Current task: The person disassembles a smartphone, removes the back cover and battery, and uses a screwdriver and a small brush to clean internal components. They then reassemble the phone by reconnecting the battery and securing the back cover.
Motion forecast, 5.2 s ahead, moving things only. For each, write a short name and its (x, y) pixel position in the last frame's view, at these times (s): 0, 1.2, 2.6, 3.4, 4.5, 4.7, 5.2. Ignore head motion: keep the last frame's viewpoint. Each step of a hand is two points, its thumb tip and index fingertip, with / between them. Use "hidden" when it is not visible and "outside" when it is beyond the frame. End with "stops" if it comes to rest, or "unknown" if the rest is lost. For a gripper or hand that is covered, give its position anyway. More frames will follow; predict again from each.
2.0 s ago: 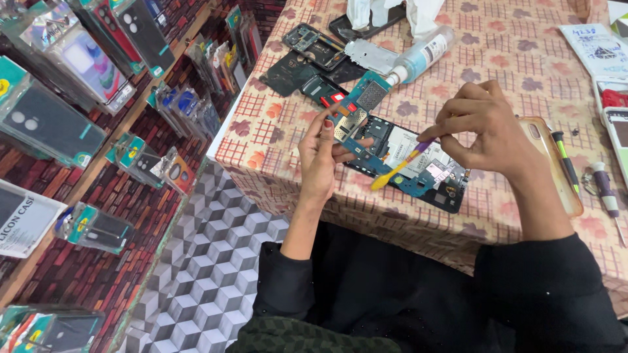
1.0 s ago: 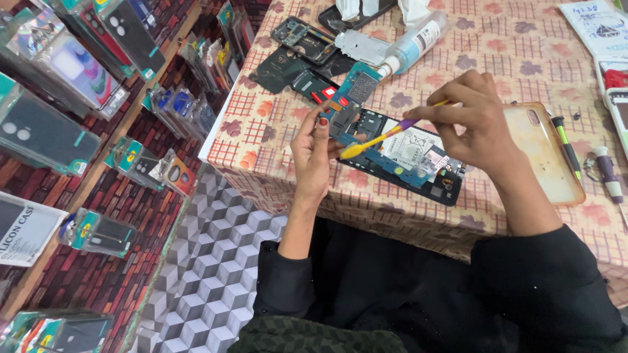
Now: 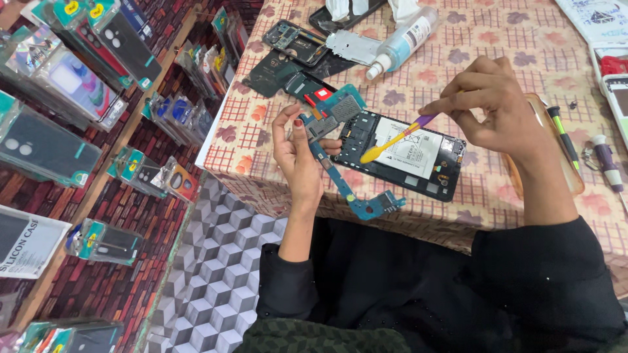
yellow and purple toothbrush: (416, 126) (401, 139) (397, 149) (410, 152) (380, 183) (381, 184) (362, 189)
left hand: (296, 122)/(298, 107) (308, 125)/(291, 93) (304, 124)/(292, 94) (301, 123)/(280, 96) (275, 130)/(300, 104) (275, 129)/(299, 103) (278, 130)/(299, 97)
right hand: (458, 117)/(429, 111) (426, 141)/(414, 132) (417, 145)/(406, 137) (430, 142)/(418, 134) (399, 174)/(385, 169) (400, 174)/(386, 168) (384, 180)/(369, 174)

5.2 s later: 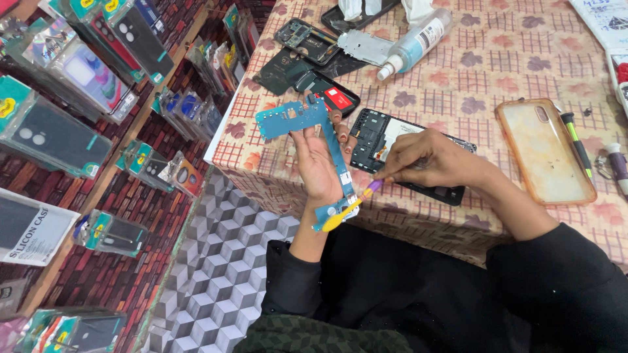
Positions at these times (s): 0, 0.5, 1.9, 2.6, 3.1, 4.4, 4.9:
yellow and purple toothbrush: (372, 188) (374, 193) (391, 130) (404, 103) (400, 107) (405, 106) (398, 114)
blue phone circuit board: (334, 149) (335, 150) (339, 152) (356, 150) (352, 154) (372, 165) (351, 152)
left hand: (290, 126)/(312, 94) (292, 133)/(309, 96) (297, 125)/(339, 100) (339, 131)/(370, 115) (349, 132)/(364, 122) (380, 144)/(394, 142) (345, 127)/(358, 120)
right hand: (395, 180)/(380, 173) (400, 184)/(381, 179) (418, 131)/(409, 120) (425, 111)/(420, 101) (425, 114)/(419, 104) stops

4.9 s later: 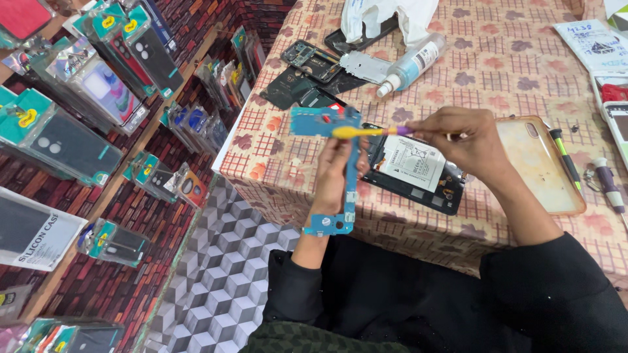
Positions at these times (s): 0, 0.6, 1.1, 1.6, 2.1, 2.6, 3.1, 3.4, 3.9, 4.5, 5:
yellow and purple toothbrush: (396, 130) (403, 153) (400, 228) (490, 212) (443, 220) (429, 209) (428, 208) (421, 215) (427, 215) (614, 139) (597, 153)
blue phone circuit board: (352, 165) (335, 167) (364, 163) (403, 179) (392, 185) (394, 182) (396, 183) (396, 183) (398, 183) (407, 192) (400, 187)
left hand: (347, 141)/(359, 135) (320, 144)/(306, 131) (342, 144)/(323, 122) (353, 163)/(354, 140) (343, 161)/(342, 148) (364, 171)/(355, 147) (361, 176)/(355, 153) (361, 176)/(359, 153) (375, 181)/(368, 148) (382, 188)/(385, 158) (462, 238)/(469, 201)
right hand: (422, 132)/(416, 124) (408, 199)/(421, 156) (421, 210)/(426, 200) (484, 206)/(502, 171) (457, 224)/(454, 200) (450, 215)/(449, 196) (456, 222)/(451, 201) (450, 218)/(452, 203) (460, 229)/(466, 198) (619, 180)/outside (558, 185)/(562, 155)

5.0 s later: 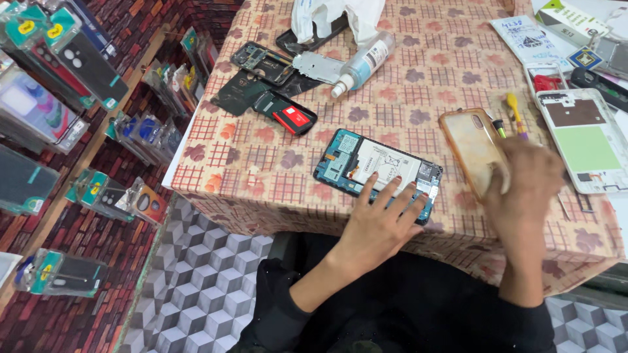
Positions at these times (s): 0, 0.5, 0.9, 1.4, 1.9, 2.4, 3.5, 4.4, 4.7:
left hand: (419, 232)/(422, 195) (417, 227)/(421, 187) (392, 226)/(406, 191) (379, 215)/(396, 196) (378, 217)/(394, 199) (378, 227)/(389, 215) (389, 221)/(402, 210) (390, 228)/(399, 220) (396, 225)/(404, 212)
right hand: (499, 172)/(499, 144) (442, 203)/(433, 165) (439, 208)/(434, 166) (448, 199)/(439, 188) (435, 202)/(430, 197) (444, 206)/(421, 190) (463, 201)/(450, 189) (448, 195)/(411, 198) (443, 197)/(408, 192)

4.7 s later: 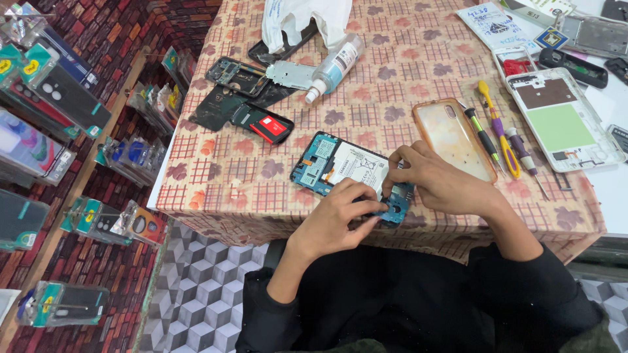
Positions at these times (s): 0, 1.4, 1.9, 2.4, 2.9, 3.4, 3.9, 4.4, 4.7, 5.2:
left hand: (377, 222)/(383, 209) (392, 216)/(383, 195) (392, 210)/(382, 193) (392, 209)/(381, 192) (389, 215)/(386, 196) (382, 214)/(389, 200) (308, 181)/(311, 167) (311, 173)/(315, 159) (312, 176)/(313, 156) (328, 175)/(310, 147)
right hand: (421, 190)/(387, 188) (435, 197)/(423, 180) (429, 205)/(419, 191) (437, 201)/(422, 186) (435, 205)/(423, 186) (405, 224)/(414, 199) (394, 228)/(398, 214) (394, 228)/(399, 217) (399, 226)/(399, 206) (378, 218)/(392, 216)

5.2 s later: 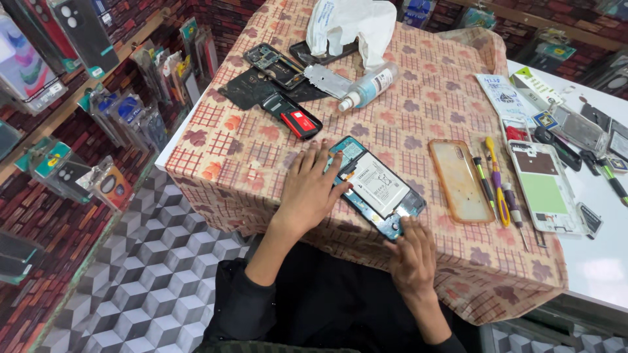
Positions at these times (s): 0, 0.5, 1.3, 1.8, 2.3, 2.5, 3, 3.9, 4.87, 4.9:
blue phone circuit board: (360, 203) (351, 181) stops
left hand: (348, 182)/(337, 152) (375, 217)/(392, 208) (378, 220)/(390, 211) (377, 221)/(388, 214) (378, 222)/(388, 214) (379, 221)/(389, 212) (377, 222)/(390, 214) (372, 215)/(389, 214) (381, 217)/(391, 207) (381, 216)/(391, 206)
right hand: (385, 235)/(402, 236) (372, 239)/(407, 239) (374, 239)/(406, 234) (373, 239)/(405, 237) (373, 239)/(404, 237) (374, 239)/(404, 238) (374, 239)/(402, 241) (374, 241)/(406, 239) (391, 245)/(425, 216) (394, 242)/(425, 216)

